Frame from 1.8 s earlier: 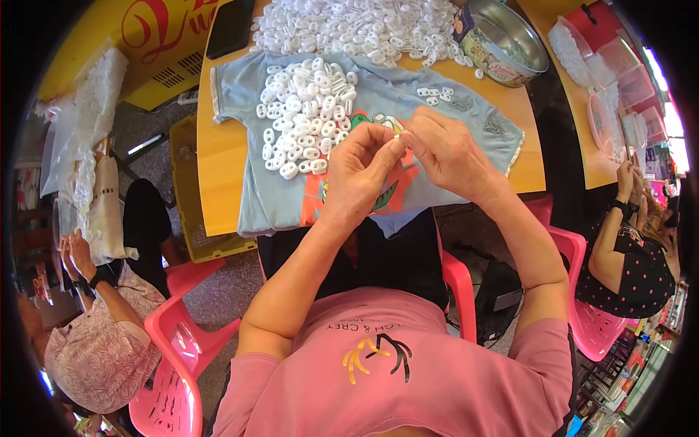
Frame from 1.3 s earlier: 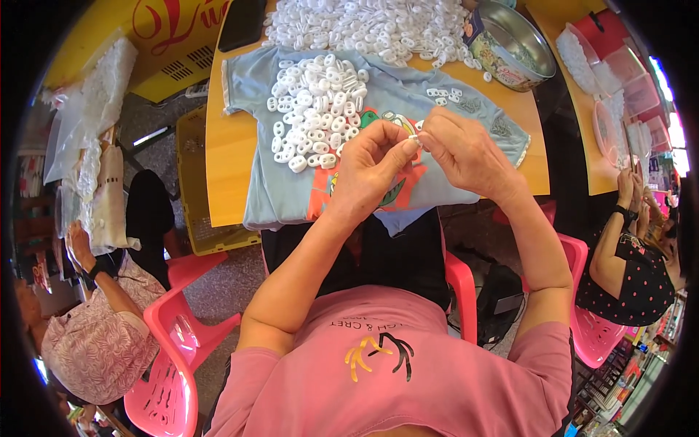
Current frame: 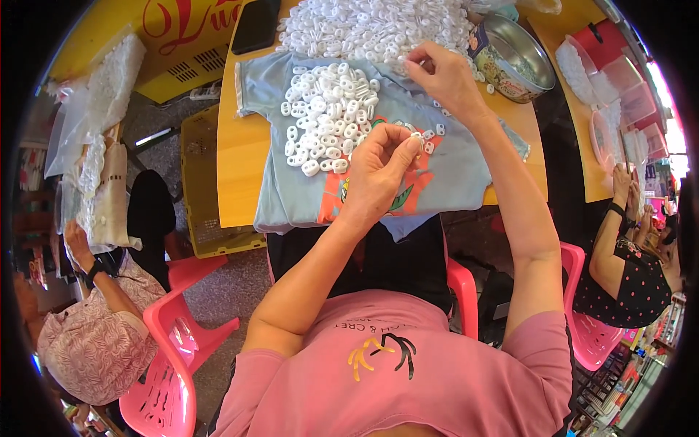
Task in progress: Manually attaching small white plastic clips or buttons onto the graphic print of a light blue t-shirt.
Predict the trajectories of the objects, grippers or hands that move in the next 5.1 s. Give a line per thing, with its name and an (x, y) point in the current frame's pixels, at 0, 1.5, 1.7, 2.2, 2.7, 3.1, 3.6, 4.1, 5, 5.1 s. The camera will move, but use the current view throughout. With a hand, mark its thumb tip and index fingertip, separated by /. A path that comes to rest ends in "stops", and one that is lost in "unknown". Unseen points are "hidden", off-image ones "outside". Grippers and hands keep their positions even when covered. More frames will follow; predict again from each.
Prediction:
white oval plastic clip shell: hidden (425, 119) (426, 118) (425, 120) (422, 127) (421, 127) (411, 137) (402, 137) hidden hidden
left hand: (415, 141)/(412, 143) (412, 134)/(409, 135) (413, 135)/(409, 137) (413, 135)/(410, 138) (411, 136)/(410, 140) (414, 135)/(415, 137) (412, 140)/(433, 133) (406, 143)/(423, 138) (174, 172)/(165, 160) (176, 169)/(168, 156)
right hand: (407, 65)/(413, 58) (433, 126)/(434, 113) (434, 128)/(434, 110) (431, 133)/(431, 113) (425, 137)/(424, 118) (430, 136)/(426, 116) (427, 145)/(428, 106) (419, 148)/(417, 108) (439, 150)/(439, 141) (439, 150)/(439, 142)

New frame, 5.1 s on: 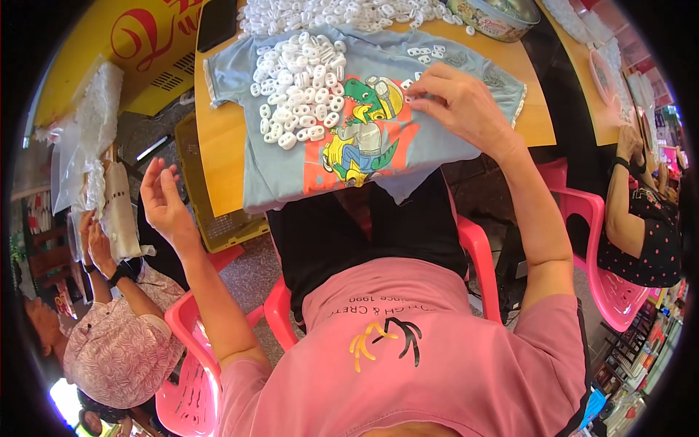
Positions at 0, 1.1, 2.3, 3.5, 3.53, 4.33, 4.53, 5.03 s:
small white plastic clip insert: (408, 98) (378, 117) (389, 113) (370, 96) (368, 96) (377, 105) (374, 101) (371, 97)
left hand: (166, 173)/(157, 163) (371, 125)/(371, 118) (385, 115)/(384, 113) (363, 99)/(366, 99) (361, 99)/(364, 98) (369, 108)/(371, 105) (369, 105)/(371, 102) (369, 102)/(370, 98)
right hand: (419, 100)/(418, 91) (390, 125)/(378, 121) (424, 91)/(419, 81) (438, 90)/(425, 80) (440, 87)/(429, 78) (433, 97)/(430, 89) (434, 90)/(429, 80) (400, 87)/(389, 84)

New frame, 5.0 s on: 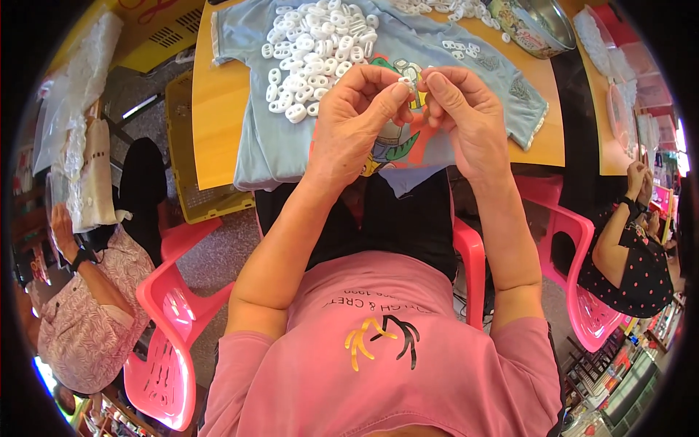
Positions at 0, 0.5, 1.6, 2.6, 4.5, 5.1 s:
right hand: (439, 79)/(425, 73) (429, 77)/(415, 76) (430, 85)/(420, 75) (425, 92)/(425, 87) outside (436, 2)/outside

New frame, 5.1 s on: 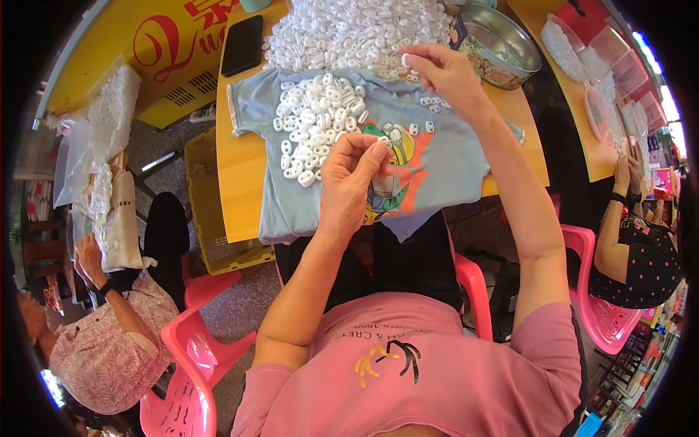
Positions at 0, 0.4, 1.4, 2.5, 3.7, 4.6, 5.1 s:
small white plastic clip insert: (383, 141) (381, 131) (381, 129) (377, 127) hidden hidden hidden
white oval plastic clip shell: (406, 60) (401, 124) (396, 125) (385, 125) (384, 149) (357, 154) hidden
left hand: (380, 144)/(381, 144) (376, 134)/(377, 134) (377, 135)/(378, 136) (374, 133)/(376, 134) (371, 149)/(403, 132) (338, 152)/(373, 143) (174, 189)/(173, 183)
right hand: (410, 61)/(404, 50) (409, 123)/(393, 110) (405, 129)/(393, 113) (394, 130)/(385, 113) (405, 143)/(396, 102) (375, 161)/(370, 107) (461, 101)/(457, 94)

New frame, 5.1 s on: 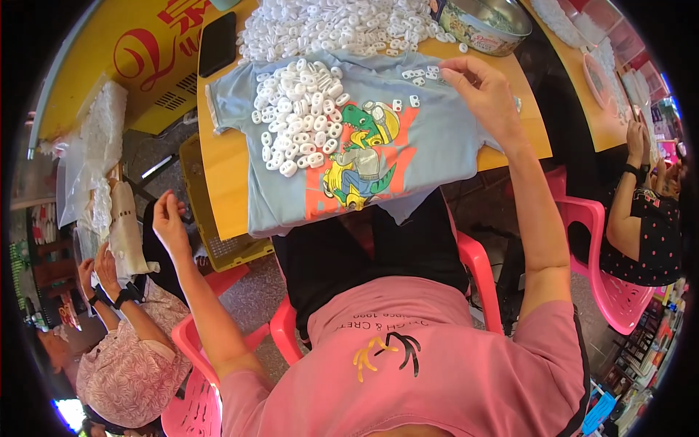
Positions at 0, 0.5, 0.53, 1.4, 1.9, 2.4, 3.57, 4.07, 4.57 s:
small white plastic clip insert: (398, 105) (396, 105) (395, 106) (407, 114) (407, 115) (404, 118) (415, 137) stops
left hand: (169, 196)/(169, 189) (188, 173)/(180, 156) (198, 168)/(190, 149) (406, 125)/(404, 121) (398, 131)/(397, 118) (396, 127)/(396, 123) (408, 141)/(410, 137) stops
right hand: (446, 74)/(442, 67) (408, 104)/(406, 94) (407, 104)/(405, 94) (414, 114)/(406, 106) (406, 118)/(397, 109) (406, 122)/(402, 117) (473, 84)/(475, 76) (475, 88)/(475, 81) (469, 78)/(469, 73)

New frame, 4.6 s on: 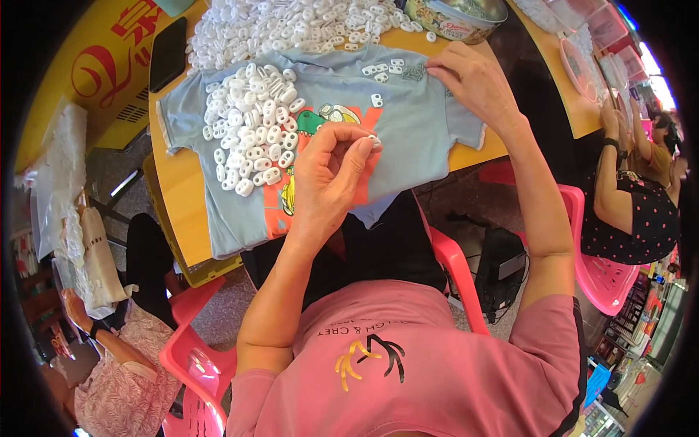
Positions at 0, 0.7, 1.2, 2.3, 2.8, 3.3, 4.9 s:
small white plastic clip insert: (375, 141) (359, 125) (360, 122) (356, 118) (358, 124) (358, 135) hidden
left hand: (367, 143)/(369, 138) (351, 126)/(354, 125) (353, 127)/(353, 124) (355, 125)/(354, 126) (356, 128)/(358, 130) (358, 139)/(359, 141) unknown
right hand: (437, 69)/(437, 63) (400, 84)/(387, 71) (377, 114)/(364, 109) (366, 115)/(365, 114) (375, 122)/(373, 116) (377, 136)/(383, 128) (429, 39)/(431, 35)

